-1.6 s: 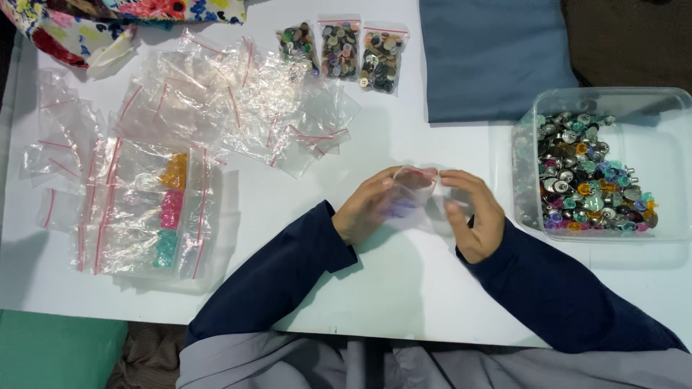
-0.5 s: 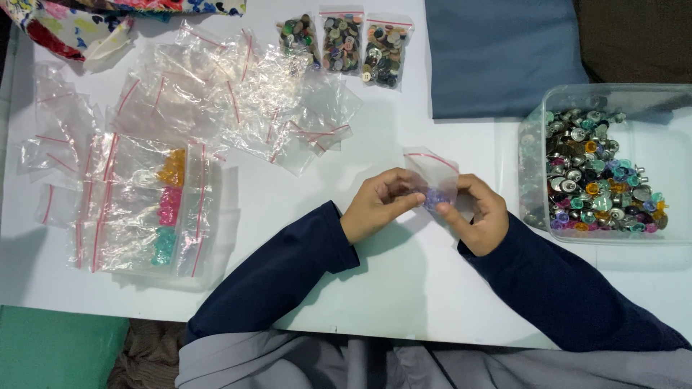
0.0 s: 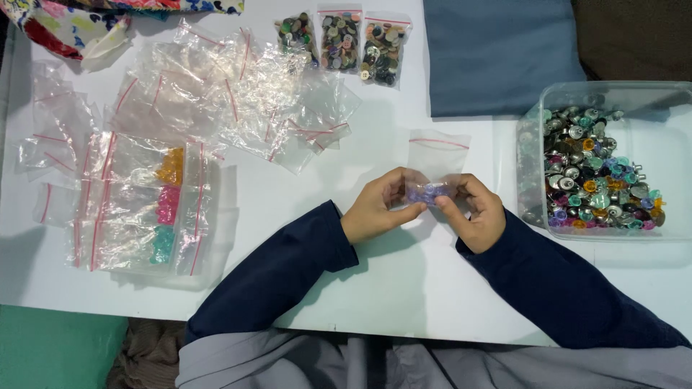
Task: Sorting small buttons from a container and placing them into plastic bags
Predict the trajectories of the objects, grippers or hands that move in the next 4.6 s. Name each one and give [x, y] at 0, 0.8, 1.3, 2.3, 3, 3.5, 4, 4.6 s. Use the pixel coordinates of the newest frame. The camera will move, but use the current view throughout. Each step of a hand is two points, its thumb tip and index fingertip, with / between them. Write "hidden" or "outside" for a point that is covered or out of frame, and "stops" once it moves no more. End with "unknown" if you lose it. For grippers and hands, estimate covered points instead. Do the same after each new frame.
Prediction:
small zip bag of purple buttons: [435, 173] [437, 174] [438, 181] [446, 183] [461, 181] [459, 182] [464, 181] [465, 179]
left hand: [428, 206]/[427, 180] [426, 199]/[427, 193] [426, 200]/[425, 196] [422, 211]/[424, 194] [431, 209]/[434, 189] [427, 207]/[433, 187] [426, 205]/[430, 190] [425, 202]/[428, 199]
right hand: [440, 198]/[441, 189] [439, 203]/[439, 190] [434, 206]/[438, 190] [435, 204]/[439, 184] [449, 200]/[459, 183] [446, 200]/[455, 169] [450, 199]/[464, 172] [449, 197]/[460, 173]

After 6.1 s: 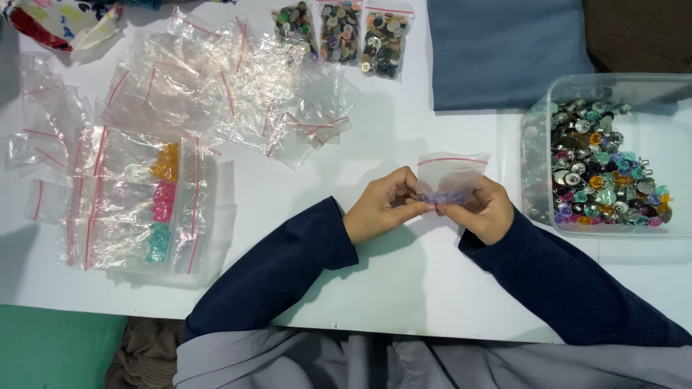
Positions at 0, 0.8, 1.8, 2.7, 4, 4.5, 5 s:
small zip bag of purple buttons: [449, 182] [435, 150] [419, 168] [442, 185] [454, 192] [461, 185] [463, 181]
left hand: [432, 207]/[423, 196] [424, 189]/[413, 178] [428, 199]/[426, 178] [437, 218]/[434, 206] [434, 213]/[432, 201] [436, 207]/[435, 193] [430, 197]/[436, 194]
right hand: [440, 209]/[446, 189] [457, 185]/[448, 171] [447, 189]/[446, 178] [434, 206]/[433, 188] [434, 198]/[435, 207] [441, 192]/[438, 188] [447, 193]/[453, 174]

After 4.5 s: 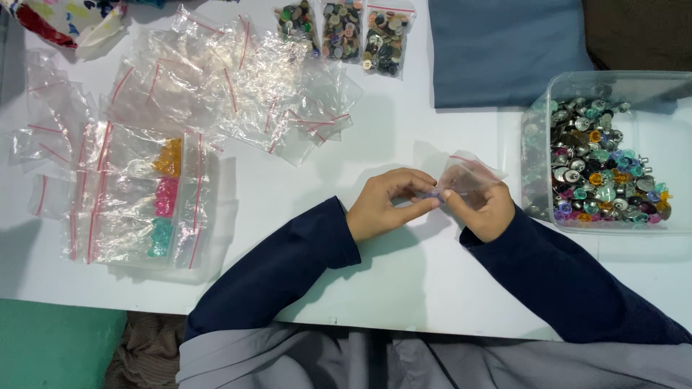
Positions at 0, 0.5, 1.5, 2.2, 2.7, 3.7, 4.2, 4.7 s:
small zip bag of purple buttons: [461, 183] [463, 179] [441, 163] [432, 165] [435, 171] [437, 193] [424, 205] [421, 207]
left hand: [436, 204]/[435, 191] [430, 194]/[436, 192] [424, 184]/[427, 172] [425, 186]/[425, 182] [425, 190]/[422, 190] [425, 197]/[426, 191] [422, 192]/[422, 193] [421, 184]/[418, 193]
right hand: [441, 190]/[438, 186] [447, 191]/[453, 172] [447, 187]/[447, 172] [435, 204]/[435, 177] [432, 200]/[436, 186] [442, 196]/[442, 186] [434, 203]/[431, 192] [449, 183]/[438, 188]

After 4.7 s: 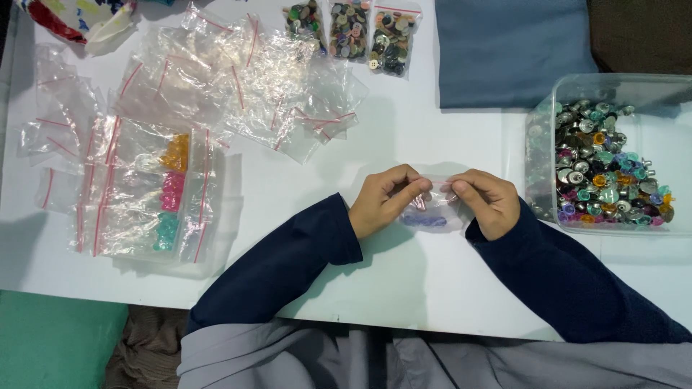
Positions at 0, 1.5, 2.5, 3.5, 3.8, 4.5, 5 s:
small zip bag of purple buttons: [427, 204] [229, 240] [161, 241] [146, 228] stops
left hand: [428, 181]/[425, 190] [205, 267]/[183, 292] [174, 247]/[150, 249] [296, 222]/[291, 219] [339, 223]/[333, 220] [641, 206]/[625, 164] [557, 183]/[590, 119]
right hand: [455, 180]/[444, 186] [244, 236]/[251, 229] [184, 225]/[177, 222] [301, 225]/[290, 208] [355, 228]/[345, 205] [612, 202]/[672, 121] [595, 205]/[605, 121]

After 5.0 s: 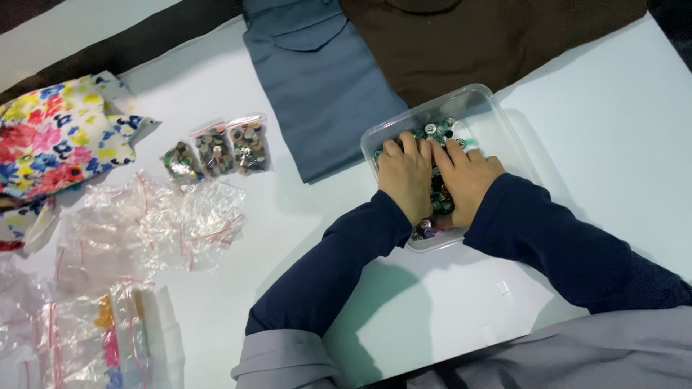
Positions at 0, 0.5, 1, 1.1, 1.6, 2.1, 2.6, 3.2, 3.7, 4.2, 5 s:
handful of mixed buttons: hidden [447, 177] [453, 146] [450, 145] [454, 145] [451, 160] [444, 181] [456, 136] [458, 135] [455, 131] [448, 141]
left hand: [424, 202]/[418, 145] [437, 196]/[435, 156] [441, 174]/[447, 144] [447, 171]/[450, 142] [435, 143]/[444, 136] [430, 226]/[448, 145] [429, 206]/[433, 155] [441, 156]/[458, 131] [450, 147]/[457, 131] [452, 149]/[453, 130] [442, 150]/[449, 145]
right hand: [459, 210]/[429, 142] [466, 191]/[449, 151] [457, 132]/[453, 127] [457, 131]/[446, 125] [470, 150]/[459, 158] [435, 171]/[433, 123] [453, 197]/[432, 148] [464, 145]/[448, 113] [475, 138]/[454, 117] [468, 135]/[453, 113] [448, 146]/[449, 137]

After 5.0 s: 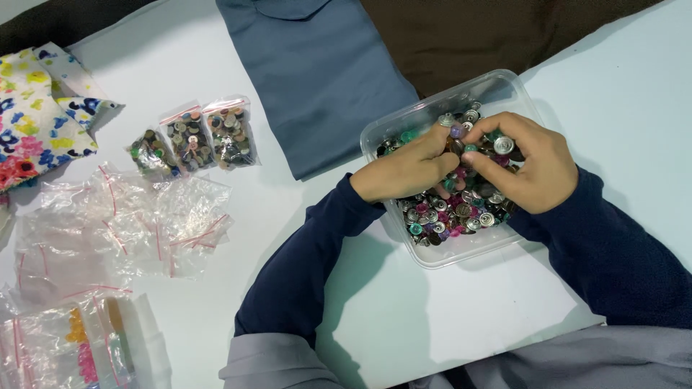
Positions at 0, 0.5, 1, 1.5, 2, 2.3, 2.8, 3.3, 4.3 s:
small teal button: hidden hidden [465, 140] hidden hidden hidden hidden hidden [307, 225]
left hand: [461, 156]/[468, 148] [459, 151]/[477, 118] [456, 143]/[466, 119] [459, 161]/[458, 134] [422, 204]/[429, 203] [415, 188]/[428, 181] [416, 180]/[423, 186] [400, 186]/[401, 165] [287, 244]/[283, 239]
right hand: [469, 152]/[470, 141] [482, 130]/[477, 130] [469, 141]/[464, 133] [462, 136]/[463, 130] [462, 141]/[455, 128] [453, 143]/[449, 134] [451, 144]/[445, 137] [456, 168]/[446, 159] [316, 226]/[306, 218]

